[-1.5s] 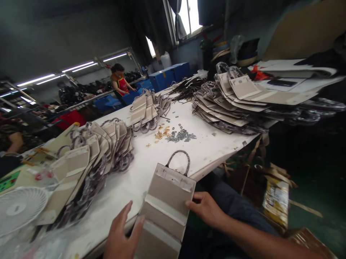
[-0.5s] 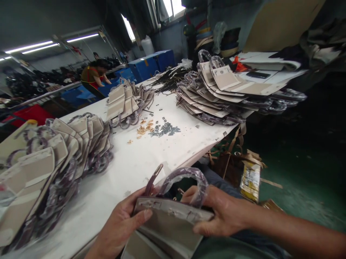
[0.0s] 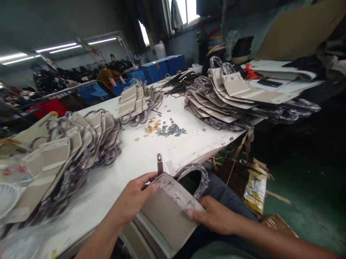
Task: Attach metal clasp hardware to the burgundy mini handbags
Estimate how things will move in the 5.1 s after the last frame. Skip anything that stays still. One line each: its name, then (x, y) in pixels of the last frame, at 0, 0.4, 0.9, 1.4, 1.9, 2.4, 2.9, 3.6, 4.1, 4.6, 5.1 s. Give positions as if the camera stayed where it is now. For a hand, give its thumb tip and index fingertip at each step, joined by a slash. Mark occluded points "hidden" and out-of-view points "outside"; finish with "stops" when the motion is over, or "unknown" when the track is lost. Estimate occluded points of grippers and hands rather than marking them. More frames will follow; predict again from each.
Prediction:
burgundy mini handbag panel with beige lining: (159, 219) (142, 216) (140, 215) (133, 214) (131, 216) (133, 214) (136, 204) (140, 196) (132, 210) (132, 214) (132, 210)
small silver backing plate: hidden hidden hidden hidden hidden hidden hidden (181, 134) (158, 160) (158, 168) (157, 168)
left hand: (160, 184)/(162, 174) (159, 173)/(162, 169) (159, 171)/(161, 168) (159, 183)/(158, 172) (158, 185)/(156, 173) (158, 183)/(158, 172) (159, 182)/(158, 170) (159, 183)/(158, 170) stops
right hand: (188, 211)/(195, 225) (176, 198)/(183, 210) (166, 171)/(164, 170) (163, 168)/(164, 169) (163, 173)/(163, 172) (164, 173)/(162, 170) (164, 171)/(163, 168) (183, 133)/(183, 135) (161, 159)/(162, 161) (161, 169)/(162, 171) (160, 170)/(161, 171)

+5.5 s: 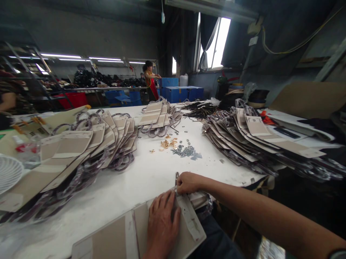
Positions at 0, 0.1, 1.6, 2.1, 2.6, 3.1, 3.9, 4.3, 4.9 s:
burgundy mini handbag panel with beige lining: (142, 233) (141, 235) (142, 241) (142, 241) (142, 241) (142, 235) (147, 215) (146, 212) (144, 244)
small silver backing plate: hidden hidden hidden hidden hidden hidden hidden (183, 152) (183, 168)
left hand: (174, 208)/(174, 192) (174, 208)/(174, 192) (176, 209)/(174, 192) (176, 209)/(175, 193) (175, 195)/(177, 194) (175, 195)/(179, 191) (172, 194)/(177, 191) (173, 193)/(177, 190) (178, 203)/(179, 200)
right hand: (180, 194)/(180, 194) (180, 194)/(180, 194) (179, 193)/(181, 194) (181, 193)/(180, 192) (185, 193)/(180, 192) (184, 191)/(180, 190) (181, 152)/(180, 152) (184, 155)/(183, 153) unknown

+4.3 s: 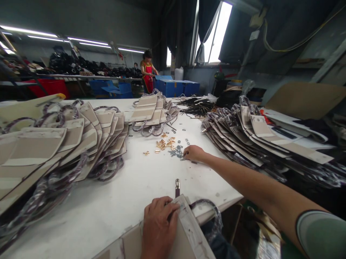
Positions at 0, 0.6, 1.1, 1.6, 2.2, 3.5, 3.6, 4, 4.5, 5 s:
burgundy mini handbag panel with beige lining: (142, 243) outside outside outside outside outside outside outside outside outside
slim metal hand tool: hidden hidden hidden hidden hidden (189, 197) (188, 200) (185, 196) (175, 201) (193, 194)
small silver backing plate: (183, 155) (186, 177) (192, 216) (192, 229) (191, 223) (193, 229) stops
left hand: (175, 210)/(181, 207) (183, 226)/(183, 220) (181, 221)/(184, 217) (180, 212)/(183, 209) (181, 212)/(183, 209) (179, 210)/(176, 200) (178, 209)/(173, 204) unknown

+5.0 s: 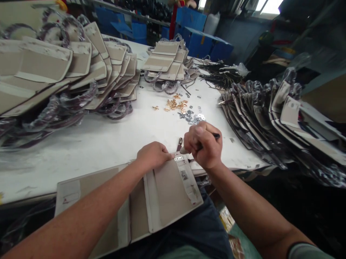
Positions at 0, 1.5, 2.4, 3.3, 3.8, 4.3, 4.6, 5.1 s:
burgundy mini handbag panel with beige lining: (134, 204) (136, 200) (134, 202) (132, 203) (125, 231) hidden hidden outside
slim metal hand tool: (199, 144) (208, 164) (188, 163) (197, 172) (284, 233) hidden outside (276, 200)
left hand: (174, 156)/(167, 159) (186, 212)/(190, 181) (180, 211)/(189, 182) (181, 211)/(188, 182) (184, 210)/(189, 182) unknown
right hand: (187, 132)/(191, 146) (213, 147)/(213, 156) (174, 163)/(184, 172) (187, 162)/(192, 174) (269, 219)/(260, 236) unknown

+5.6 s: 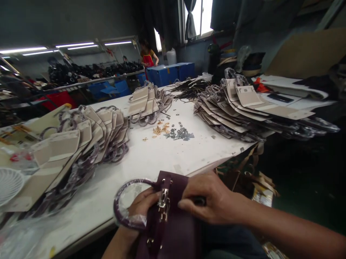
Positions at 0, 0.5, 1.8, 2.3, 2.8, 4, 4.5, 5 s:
burgundy mini handbag panel with beige lining: (173, 219) (176, 224) (179, 230) (172, 234) (184, 214) (156, 204) (174, 246) (193, 232)
slim metal hand tool: (197, 201) (188, 183) hidden hidden hidden hidden hidden hidden
left hand: (165, 193)/(167, 191) (172, 199)/(173, 201) (176, 208)/(178, 202) (171, 203)/(178, 195) (149, 183)/(155, 176) (129, 211)/(115, 187) unknown
right hand: (180, 202)/(180, 204) (175, 184)/(171, 183) (175, 190)/(189, 201) (180, 176)/(199, 197) (193, 165)/(197, 179) (175, 228)/(177, 189) outside/(164, 186) (188, 185)/(184, 166)

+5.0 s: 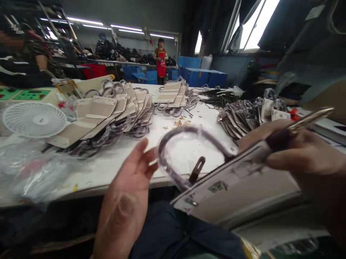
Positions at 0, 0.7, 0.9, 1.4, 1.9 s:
burgundy mini handbag panel with beige lining: (249, 198) (206, 181) (205, 180) (208, 180) (210, 177)
slim metal hand tool: hidden hidden hidden (204, 149) (195, 161)
small silver backing plate: (191, 201) (182, 195) (184, 193) (187, 191) (186, 190)
small silver backing plate: (217, 187) (183, 178) (184, 178) (186, 174) (185, 174)
left hand: (135, 190)/(147, 144) (185, 179)/(184, 178) (186, 178)/(184, 180) (187, 176)/(186, 178) (188, 174)/(186, 177)
right hand: (256, 159)/(244, 148) (185, 162)/(184, 162) (180, 150)/(183, 150) (194, 147)/(194, 152) (201, 149)/(199, 158)

